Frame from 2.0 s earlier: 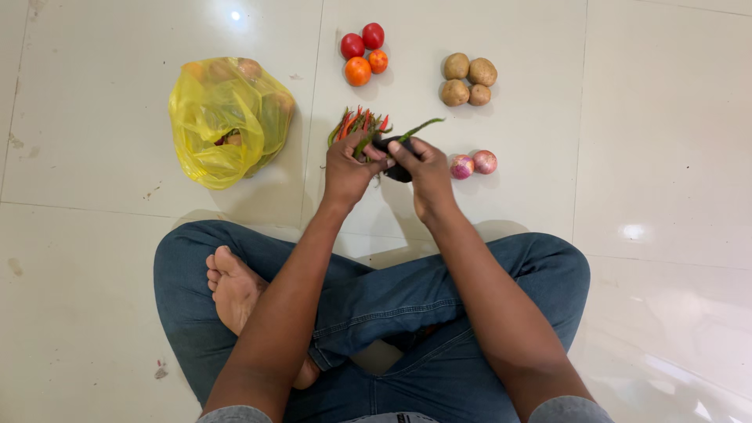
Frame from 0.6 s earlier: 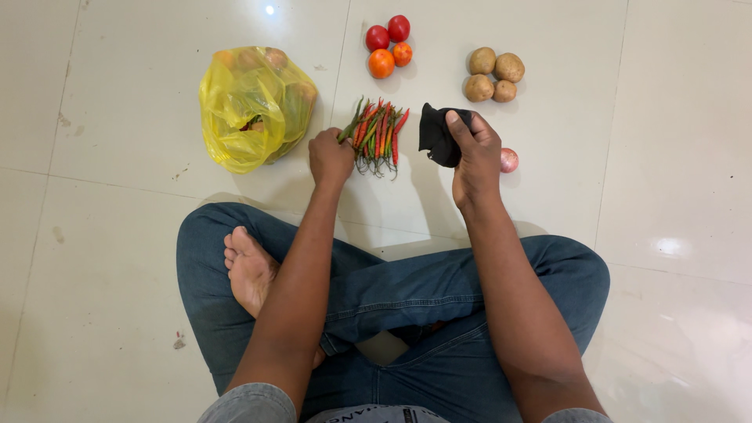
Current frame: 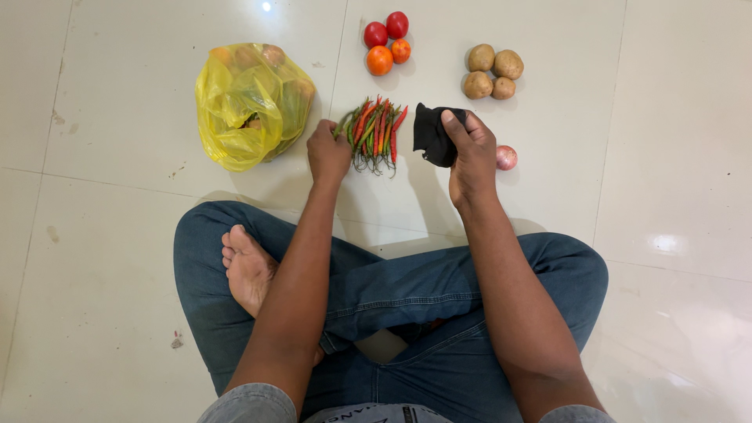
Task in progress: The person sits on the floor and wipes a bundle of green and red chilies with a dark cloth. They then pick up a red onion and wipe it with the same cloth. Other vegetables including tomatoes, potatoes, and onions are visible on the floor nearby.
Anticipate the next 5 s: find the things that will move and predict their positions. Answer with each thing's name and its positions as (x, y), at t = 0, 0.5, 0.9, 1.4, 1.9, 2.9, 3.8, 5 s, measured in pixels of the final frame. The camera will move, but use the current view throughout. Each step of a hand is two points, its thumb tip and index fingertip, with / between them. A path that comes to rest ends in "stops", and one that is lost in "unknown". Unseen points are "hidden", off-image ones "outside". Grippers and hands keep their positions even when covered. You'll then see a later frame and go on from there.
black cloth: (434, 134) (430, 124) (413, 129) (415, 130) (406, 130) (411, 127) (415, 130) (450, 117)
long dark green chili: (345, 121) (384, 92) (413, 108) (371, 104) (356, 103) (377, 108) (410, 105) (435, 126)
left hand: (342, 129)/(336, 127) (386, 120)/(392, 105) (417, 143)/(403, 133) (381, 118)/(375, 114) (390, 123)/(370, 118) (405, 135)/(395, 128) (404, 133)/(394, 123) (409, 146)/(396, 131)
right hand: (448, 114)/(441, 117) (462, 124)/(440, 111) (452, 131)/(414, 109) (426, 127)/(427, 109) (416, 140)/(418, 106) (426, 130)/(446, 108) (450, 123)/(421, 113) (452, 116)/(462, 99)

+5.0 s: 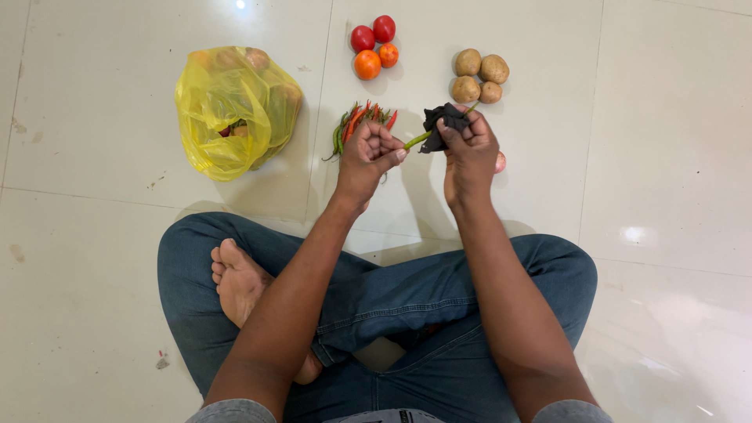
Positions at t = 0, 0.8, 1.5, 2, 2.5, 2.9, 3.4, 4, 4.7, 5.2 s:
black cloth: (442, 126) (403, 146) (406, 147) (428, 135) (445, 125) (434, 129) (439, 123) (432, 132) (423, 137) (423, 138)
yellow plastic bag of vegetables: (239, 112) (239, 112) (239, 112) (239, 112) (239, 112) (239, 112) (239, 112) (245, 99) (248, 101) (253, 106)
long dark green chili: (428, 135) (432, 121) (437, 120) (412, 147) (336, 113) (340, 119) stops
left hand: (402, 155)/(388, 140) (395, 153)/(385, 132) (396, 156)/(391, 139) (410, 160)/(402, 148) (335, 133)/(328, 125) (337, 138)/(335, 134) (278, 129)/(276, 132) (268, 115)/(274, 101) (276, 131)/(262, 113) (256, 103)/(246, 88)
right hand: (444, 125)/(453, 108) (404, 145)/(405, 127) (406, 144)/(406, 129) (426, 132)/(429, 118) (451, 119)/(453, 105) (441, 121)/(440, 109) (470, 121)/(453, 99) (461, 117)/(441, 115) (449, 121)/(430, 118) (449, 122)/(430, 121)

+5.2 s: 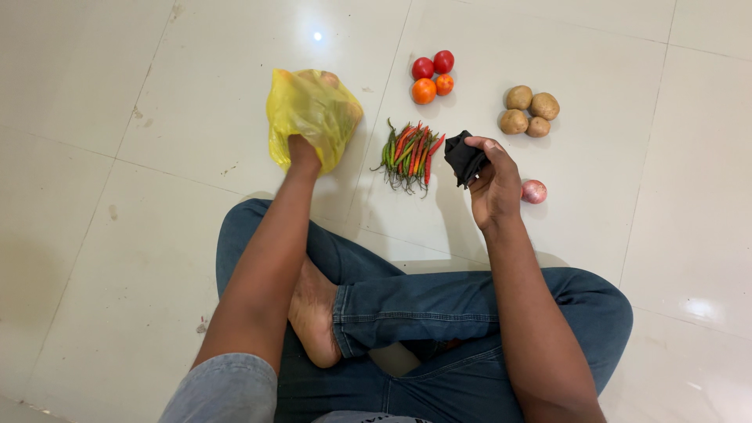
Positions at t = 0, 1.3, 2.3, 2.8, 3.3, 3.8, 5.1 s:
black cloth: (463, 157) (461, 157) (456, 163) (447, 171) hidden hidden (447, 184)
yellow plastic bag of vegetables: (314, 118) (306, 121) (307, 118) (286, 115) stops
long yellow-green chili: hidden hidden (261, 133) (354, 152) (409, 168) (412, 167) (478, 134)
curved yellow chili: hidden hidden hidden hidden (399, 170) (396, 168) (464, 140)
orange chili: hidden hidden hidden hidden (395, 163) (403, 162) (402, 138)
curved red chili: hidden (271, 128) (222, 136) (309, 132) (369, 139) (372, 138) (377, 132)
left hand: (317, 116)/(310, 103) (284, 135)/(282, 128) (245, 134)/(244, 130) (331, 139)/(336, 137) (386, 146)/(393, 144) (386, 144)/(393, 143) (395, 137)/(402, 124)
right hand: (490, 145)/(472, 143) (486, 143)/(468, 143) (472, 151)/(462, 146) (452, 160)/(441, 140) (426, 175)/(430, 165) (427, 173)/(429, 157) (452, 150)/(449, 153)

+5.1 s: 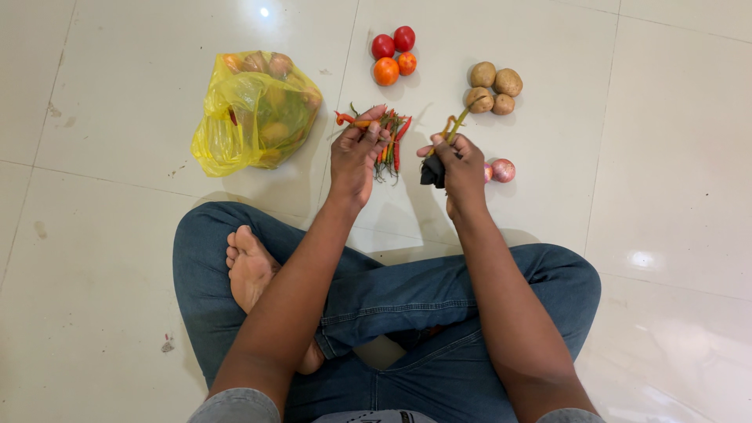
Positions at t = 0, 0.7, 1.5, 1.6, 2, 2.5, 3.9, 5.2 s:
black cloth: (432, 172) (427, 181) (416, 190) (416, 190) (421, 178) (429, 175) (435, 141) (436, 143)
long yellow-green chili: (461, 119) (432, 126) (407, 130) (405, 130) (419, 118) (454, 124) (422, 119) (420, 150)
curved yellow chili: (448, 126) (428, 132) (420, 132) (418, 132) (389, 122) (387, 135) (388, 130) (405, 143)
orange chili: (383, 127) (404, 160) (395, 156) (393, 156) (389, 155) hidden hidden hidden
curved red chili: (356, 121) (401, 146) (382, 139) (380, 138) (371, 135) (376, 144) (378, 139) (391, 146)
left hand: (377, 126)/(382, 111) (411, 157)/(427, 127) (412, 151)/(421, 141) (411, 150)/(420, 141) (386, 134)/(392, 132) (402, 145)/(406, 147) (408, 148)/(401, 143) (421, 158)/(412, 147)
right hand: (436, 137)/(432, 140) (418, 145)/(415, 153) (414, 158)/(413, 150) (415, 159)/(413, 155) (420, 147)/(414, 136) (425, 142)/(419, 143) (441, 135)/(444, 126) (443, 136)/(461, 118)

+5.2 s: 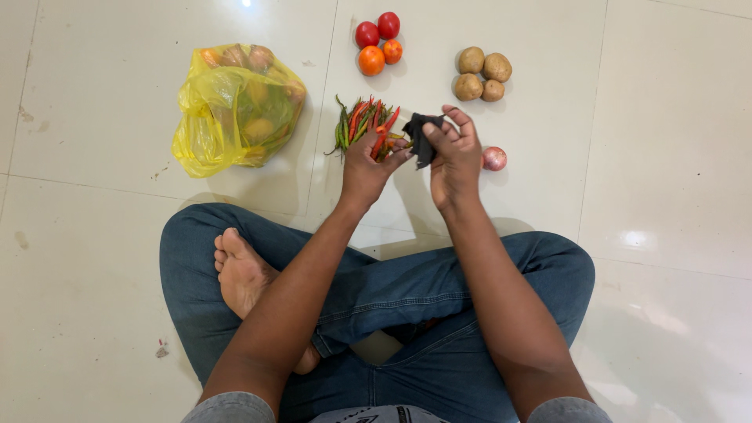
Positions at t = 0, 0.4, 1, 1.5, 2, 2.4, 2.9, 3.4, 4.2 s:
black cloth: (423, 136) (431, 133) (444, 127) (407, 140) (451, 128) (435, 138) (432, 136) (430, 134) (436, 141)
long yellow-green chili: (408, 145) (415, 139) (421, 135) (417, 117) (343, 103) (348, 125) hidden hidden hidden
curved yellow chili: (392, 137) (392, 140) (394, 140) (380, 135) (319, 122) (339, 136) hidden hidden (415, 147)
orange chili: hidden hidden hidden hidden (320, 126) (336, 135) (355, 120) (366, 129) (366, 133)
curved red chili: (378, 141) (376, 143) (379, 143) (364, 138) (312, 123) (335, 136) (346, 124) (359, 127) (360, 133)
left hand: (409, 152)/(399, 141) (407, 150)/(397, 143) (406, 150)/(403, 151) (397, 149)/(390, 143) (345, 126)/(336, 124) (360, 142)/(346, 147) (361, 130)/(358, 131) (385, 136)/(382, 132) (382, 132)/(382, 141)
right hand: (430, 130)/(448, 110) (437, 127)/(456, 108) (449, 120)/(467, 102) (409, 137)/(421, 120) (457, 115)/(471, 103) (444, 123)/(452, 109) (454, 123)/(450, 110) (436, 127)/(446, 118) (426, 132)/(442, 122)

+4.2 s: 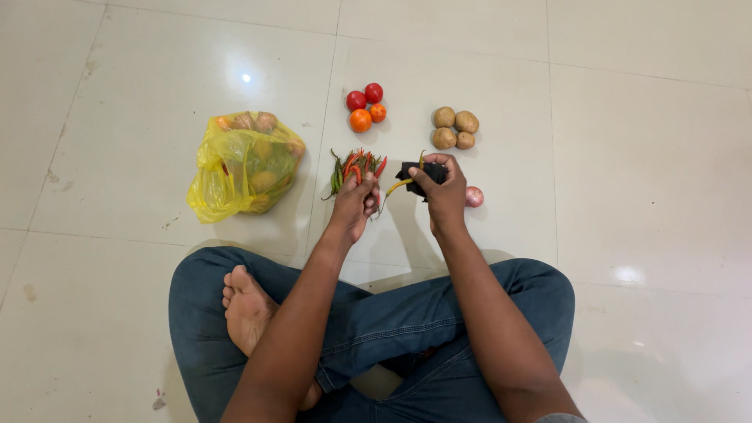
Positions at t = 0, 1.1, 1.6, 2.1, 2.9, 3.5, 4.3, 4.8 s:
black cloth: (421, 177) (393, 187) (393, 184) (393, 185) (416, 171) (409, 170) (398, 176) (405, 169)
curved yellow chili: (403, 183) (406, 159) (406, 161) (407, 159) (337, 162) hidden hidden hidden
orange chili: (358, 174) (364, 179) (362, 179) (365, 180) (320, 165) (349, 159) (386, 180) (394, 174)
curved red chili: (354, 174) (359, 179) (356, 180) (360, 181) (312, 173) (341, 162) (361, 167) (368, 174)
left hand: (373, 172)/(374, 180) (386, 189)/(383, 182) (384, 185)/(382, 180) (383, 183)/(383, 182) (336, 175)/(329, 176) (351, 167)/(356, 166) (371, 169)/(376, 177) (382, 178)/(385, 180)
right hand: (411, 170)/(425, 161) (394, 181)/(407, 158) (397, 182)/(408, 161) (392, 180)/(404, 159) (421, 166)/(427, 149) (417, 167)/(420, 149) (402, 171)/(411, 152) (409, 167)/(420, 147)

